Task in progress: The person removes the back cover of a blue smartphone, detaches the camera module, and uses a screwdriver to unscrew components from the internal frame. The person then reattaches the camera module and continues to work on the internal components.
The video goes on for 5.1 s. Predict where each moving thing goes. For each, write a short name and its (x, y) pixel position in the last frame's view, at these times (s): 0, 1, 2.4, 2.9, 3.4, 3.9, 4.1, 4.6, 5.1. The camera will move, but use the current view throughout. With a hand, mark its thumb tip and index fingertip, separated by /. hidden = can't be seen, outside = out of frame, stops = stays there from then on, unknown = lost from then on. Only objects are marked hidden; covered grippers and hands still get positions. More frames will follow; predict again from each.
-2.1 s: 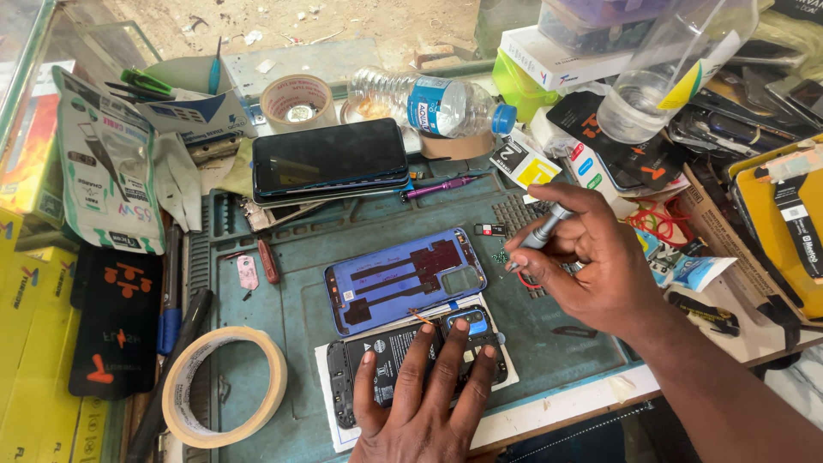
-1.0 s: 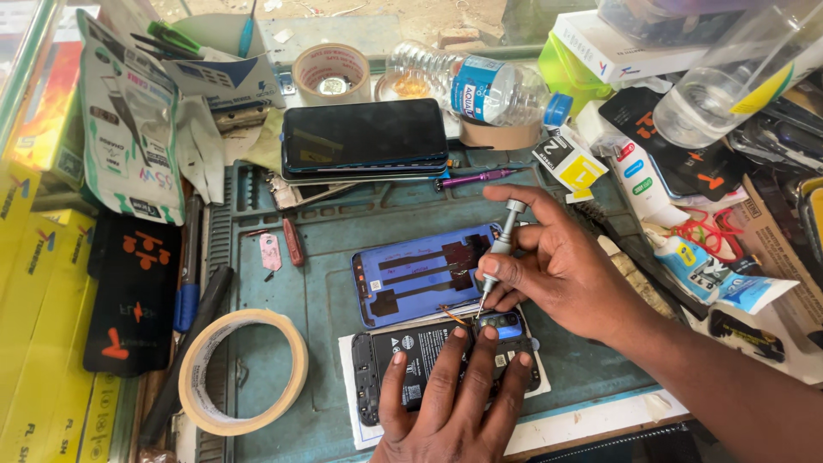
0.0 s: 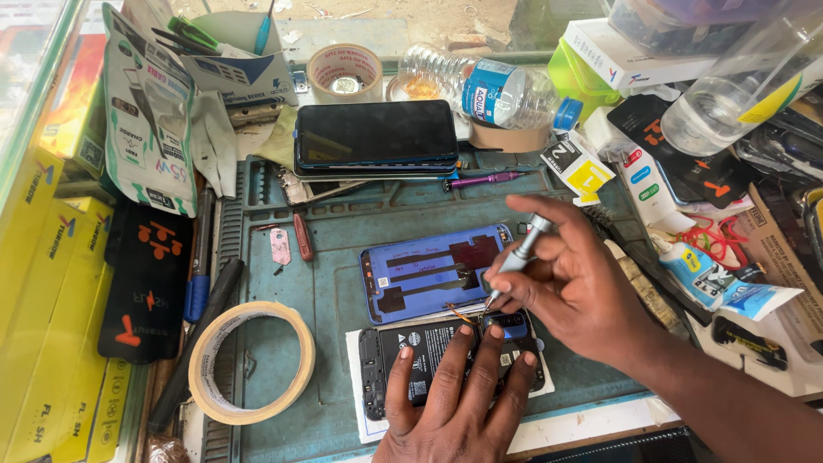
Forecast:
silver precision screwdriver: (517, 260) (506, 302) (508, 299) (613, 243) (612, 249) (607, 241) (608, 239) (612, 245) (619, 249)
left hand: (510, 391)/(516, 351) (510, 401)/(517, 351) (525, 418)/(519, 351) (535, 441)/(521, 355) outside/(517, 367) outside/(515, 370) outside/(516, 373) (445, 350)/(426, 284) (420, 284)/(418, 218)
right hand: (506, 283)/(515, 202) (508, 323)/(501, 262) (506, 318)/(498, 262) (597, 266)/(637, 185) (593, 270)/(632, 196) (590, 262)/(621, 194) (591, 259)/(624, 192) (595, 264)/(633, 196) (600, 267)/(640, 198)

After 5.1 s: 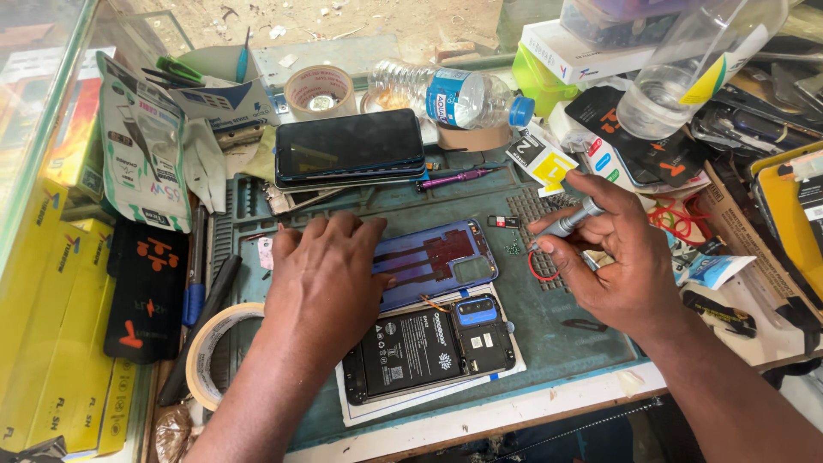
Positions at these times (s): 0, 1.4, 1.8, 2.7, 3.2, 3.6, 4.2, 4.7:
silver precision screwdriver: (563, 226) (476, 268) (475, 275) (547, 258) (471, 316) (474, 318) (474, 327) (544, 279)
left hand: (388, 275)/(382, 215) (391, 266)/(386, 247) (389, 260)/(388, 248) (382, 255)/(384, 235) (389, 258)/(391, 243) stops
right hand: (551, 245)/(573, 178) (470, 286)/(476, 249) (466, 293)/(474, 260) (514, 273)/(516, 234) (479, 325)/(453, 289) (481, 323)/(460, 288) (484, 320)/(457, 292) (511, 266)/(513, 240)

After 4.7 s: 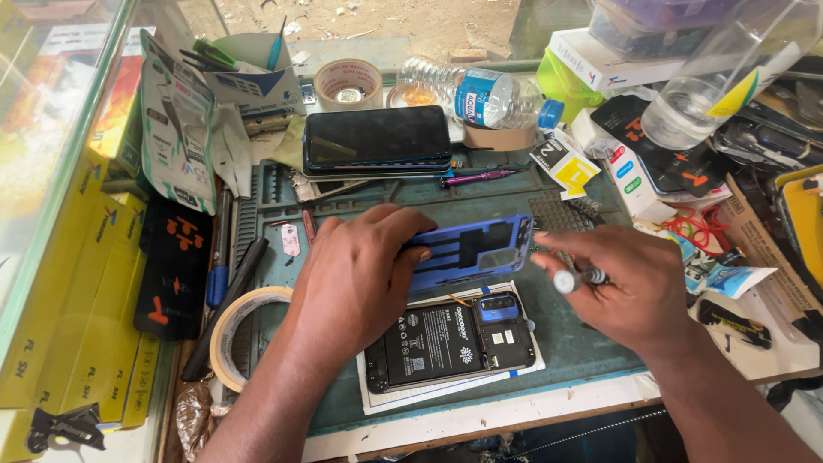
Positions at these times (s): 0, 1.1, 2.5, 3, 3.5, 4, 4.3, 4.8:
silver precision screwdriver: (572, 278) (609, 221) (582, 201) (566, 229) (547, 257) (545, 254) (545, 256) (512, 286)
blue phone back cover: (451, 256) (433, 260) (440, 267) (431, 258) stops
left hand: (420, 248)/(425, 233) (402, 268)/(407, 224) (427, 278)/(434, 241) (462, 287)/(456, 262) (467, 291)/(464, 279) (467, 293)/(471, 281) (476, 295)/(475, 281) (370, 315)/(358, 290)
right hand: (539, 265)/(543, 238) (588, 221)/(584, 199) (569, 220)/(588, 166) (563, 241)/(592, 192) (555, 269)/(583, 232) (546, 270)/(570, 212) (546, 276)/(570, 211) (509, 310)/(520, 235)

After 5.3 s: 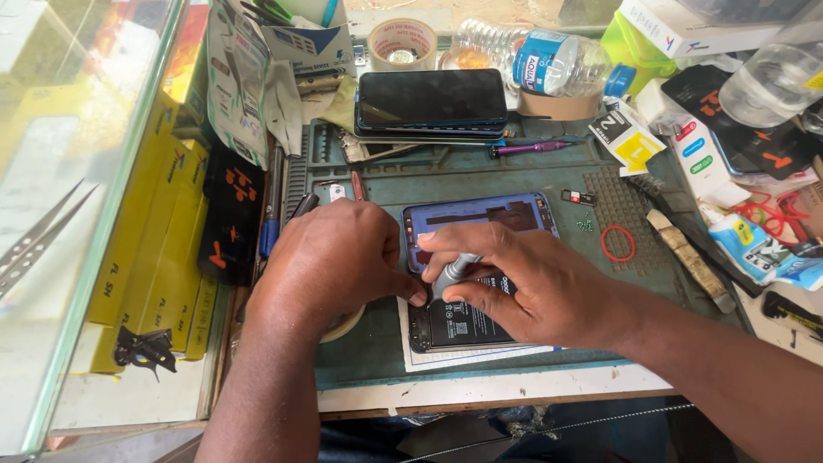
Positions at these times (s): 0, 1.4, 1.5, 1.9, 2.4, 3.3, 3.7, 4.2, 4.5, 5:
silver precision screwdriver: (451, 273) (439, 292) (439, 282) (438, 289) (444, 282) (450, 283) (678, 177) (657, 175) (651, 176) (591, 184)
left hand: (418, 304)/(380, 276) (412, 294)/(389, 263) (411, 302)/(385, 264) (410, 299)/(386, 268) (407, 299)/(384, 265) (416, 296)/(389, 261) (424, 304)/(387, 269) (462, 276)/(409, 259) (460, 256)/(427, 240) (502, 260)/(481, 228)
right hand: (449, 303)/(428, 236) (439, 319)/(404, 264) (433, 320)/(407, 257) (425, 326)/(395, 262) (430, 327)/(408, 266) (445, 310)/(416, 253) (652, 194)/(697, 108) (640, 188)/(676, 124) (635, 187)/(664, 127) (571, 205)/(609, 138)

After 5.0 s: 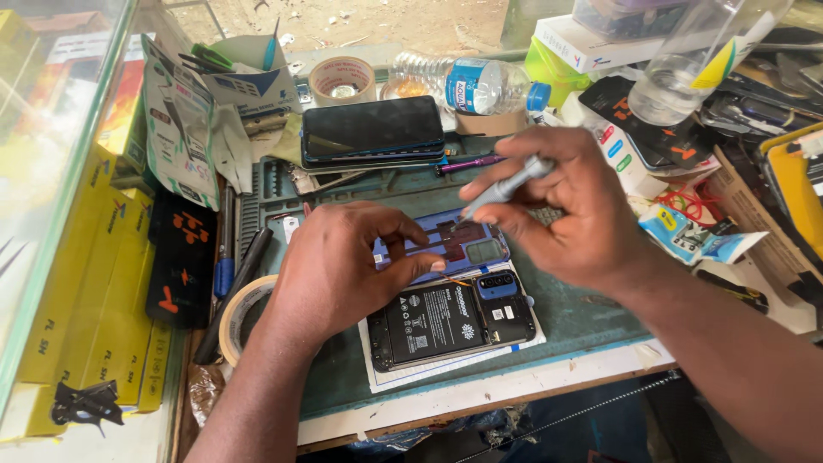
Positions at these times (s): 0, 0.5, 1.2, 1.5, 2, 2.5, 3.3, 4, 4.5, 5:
silver precision screwdriver: (502, 190) (487, 210) (487, 213) (489, 211) (555, 227) (572, 291) (553, 308) (547, 320) (556, 312) (562, 310)
left hand: (438, 270)/(417, 242) (428, 258)/(420, 238) (426, 251)/(430, 235) (424, 251)/(426, 240) (440, 298)/(424, 266) (434, 321)/(404, 287) (434, 321)/(400, 288) (433, 319)/(401, 287) stops
right hand: (491, 212)/(507, 149) (476, 231)/(504, 178) (480, 236)/(505, 178) (482, 234)/(505, 178) (541, 249)/(565, 172) (560, 316)/(574, 249) (534, 332)/(547, 274) (554, 346)/(542, 290) (538, 331)/(545, 276) (547, 338)/(556, 270)

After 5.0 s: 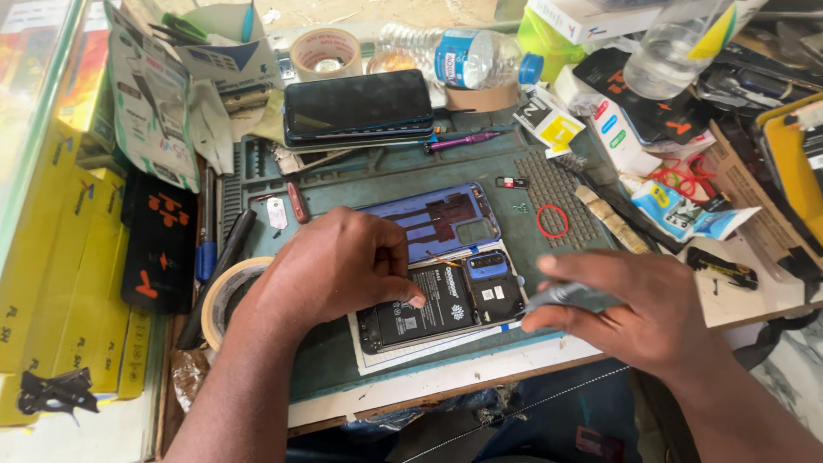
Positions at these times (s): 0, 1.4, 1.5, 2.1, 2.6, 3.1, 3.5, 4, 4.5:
silver precision screwdriver: (553, 295) (559, 284) (561, 283) (563, 286) (569, 285) (541, 293) (522, 299) (508, 299) (510, 303)
right hand: (538, 322)/(546, 254) (534, 306)/(545, 242) (548, 303)/(554, 235) (547, 306)/(564, 239) (553, 301)/(573, 236) (525, 314)/(545, 247) (506, 322)/(517, 253) (515, 315)/(503, 255) (515, 324)/(507, 268)

